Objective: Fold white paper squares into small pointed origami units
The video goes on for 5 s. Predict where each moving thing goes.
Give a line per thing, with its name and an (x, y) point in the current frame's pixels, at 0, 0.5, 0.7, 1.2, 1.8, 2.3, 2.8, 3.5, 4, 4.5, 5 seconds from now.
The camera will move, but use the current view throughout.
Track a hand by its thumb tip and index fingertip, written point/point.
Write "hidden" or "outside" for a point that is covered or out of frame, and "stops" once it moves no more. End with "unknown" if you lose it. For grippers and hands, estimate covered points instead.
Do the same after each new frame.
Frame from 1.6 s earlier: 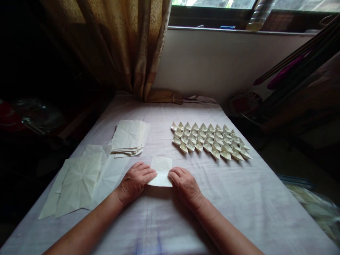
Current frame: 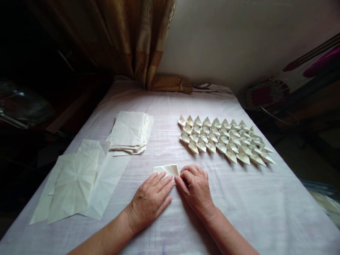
left hand: (171, 198)/(176, 183) (172, 198)/(176, 183) (171, 198)/(176, 183) (171, 197)/(176, 183) (170, 197)/(177, 184) (163, 196)/(171, 188) (151, 199)/(159, 191) (152, 198)/(158, 191) (176, 198)/(180, 188) (178, 200)/(182, 188) (180, 200)/(183, 186)
right hand: (178, 175)/(181, 182) (178, 175)/(181, 182) (178, 175)/(180, 174) (178, 176)/(175, 169) (179, 176)/(175, 168) (178, 178)/(175, 168) (171, 186)/(170, 169) (176, 202)/(173, 178) (177, 203)/(174, 178) (179, 189)/(174, 171) (178, 178)/(174, 164)

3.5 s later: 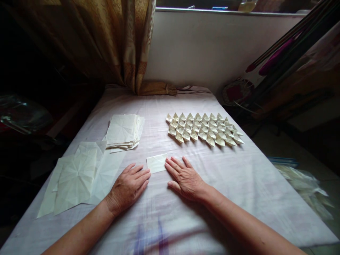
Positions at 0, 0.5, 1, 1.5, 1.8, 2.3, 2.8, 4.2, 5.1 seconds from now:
left hand: (146, 180)/(152, 176) (167, 178)/(170, 171) (169, 180)/(172, 171) (170, 180)/(172, 169) (165, 185)/(168, 172) (150, 180)/(154, 173) (151, 169)/(152, 175) (156, 166)/(153, 173) (162, 174)/(165, 168)
right hand: (168, 183)/(164, 165) (168, 184)/(164, 165) (169, 172)/(165, 160) (168, 165)/(164, 154) (169, 164)/(164, 154) (165, 170)/(164, 155) (164, 170)/(162, 169) (168, 165)/(170, 170) (169, 163)/(170, 169)

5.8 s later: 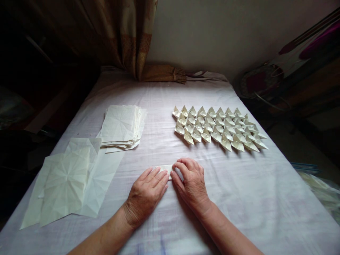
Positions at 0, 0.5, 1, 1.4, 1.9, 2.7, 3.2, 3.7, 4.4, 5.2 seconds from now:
left hand: (166, 184)/(170, 175) (166, 184)/(170, 176) (166, 185)/(171, 176) (165, 186)/(171, 176) (164, 197)/(169, 177) (166, 197)/(169, 177) (168, 198)/(169, 178) (159, 205)/(161, 181) (161, 201)/(161, 182) (168, 177)/(168, 164)
right hand: (174, 171)/(173, 168) (173, 174)/(172, 167) (182, 175)/(177, 167) (183, 179)/(177, 177) (180, 180)/(174, 178) (178, 177)/(176, 176) (172, 187)/(166, 170) (169, 196)/(167, 172) (175, 197)/(169, 175) (182, 190)/(177, 174)

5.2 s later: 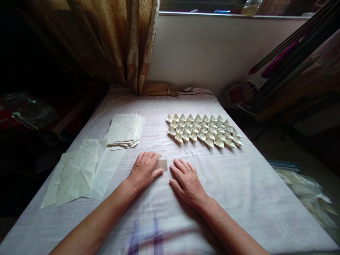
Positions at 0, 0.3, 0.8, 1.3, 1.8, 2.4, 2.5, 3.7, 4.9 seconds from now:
small white origami paper: (162, 165) (163, 162) (163, 157) (162, 156) (161, 155) stops
left hand: (161, 168)/(161, 158) (160, 165)/(160, 169) (158, 164)/(163, 163) (160, 168)/(162, 168) (158, 162)/(156, 166) (158, 161)/(156, 164) (157, 161)/(156, 164) (158, 161)/(155, 162) (151, 164)/(151, 163)
right hand: (173, 180)/(169, 167) (173, 173)/(169, 164) (173, 165)/(167, 162) (167, 165)/(164, 165) (165, 162)/(165, 165) (167, 161)/(167, 164) (166, 161)/(167, 164) (165, 162)/(165, 162) (166, 161)/(165, 162)

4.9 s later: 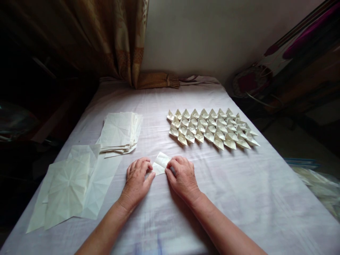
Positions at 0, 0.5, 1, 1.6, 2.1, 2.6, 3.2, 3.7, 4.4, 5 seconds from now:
small white origami paper: (161, 164) (163, 163) (161, 173) (155, 174) stops
left hand: (151, 172)/(152, 171) (162, 174)/(161, 174) (150, 178)/(159, 177) (149, 190)/(160, 184) stops
right hand: (168, 169)/(168, 170) (176, 171)/(168, 167) (168, 179)/(163, 180) (164, 181)/(161, 179) (163, 172)/(165, 175) (163, 172)/(163, 174) (166, 182)/(165, 182) (160, 173)/(164, 175) (164, 172)/(167, 174) (164, 172)/(166, 174)

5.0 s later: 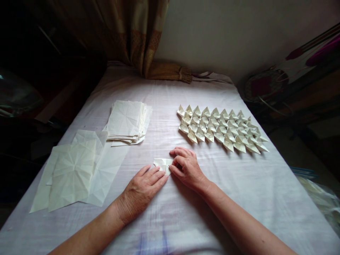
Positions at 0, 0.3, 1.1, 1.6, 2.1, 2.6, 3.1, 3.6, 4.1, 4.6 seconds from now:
small white origami paper: (163, 166) (163, 164) (165, 165) (164, 165) (166, 165) (171, 160) (172, 166) stops
left hand: (158, 183)/(167, 178) (159, 183)/(168, 177) (161, 183)/(169, 178) (159, 185)/(167, 179) (169, 175)/(169, 175) (167, 172)/(170, 172) (166, 168)/(170, 169) (166, 176)/(170, 174) (164, 172)/(164, 174) (164, 168)/(162, 171)
right hand: (171, 166)/(173, 168) (171, 166)/(173, 168) (175, 163)/(177, 157) (176, 164)/(175, 155) (177, 163)/(176, 163) (181, 172)/(176, 173) (174, 165)/(174, 169) (175, 171)/(172, 172) (178, 166)/(179, 169) (177, 163)/(180, 167)

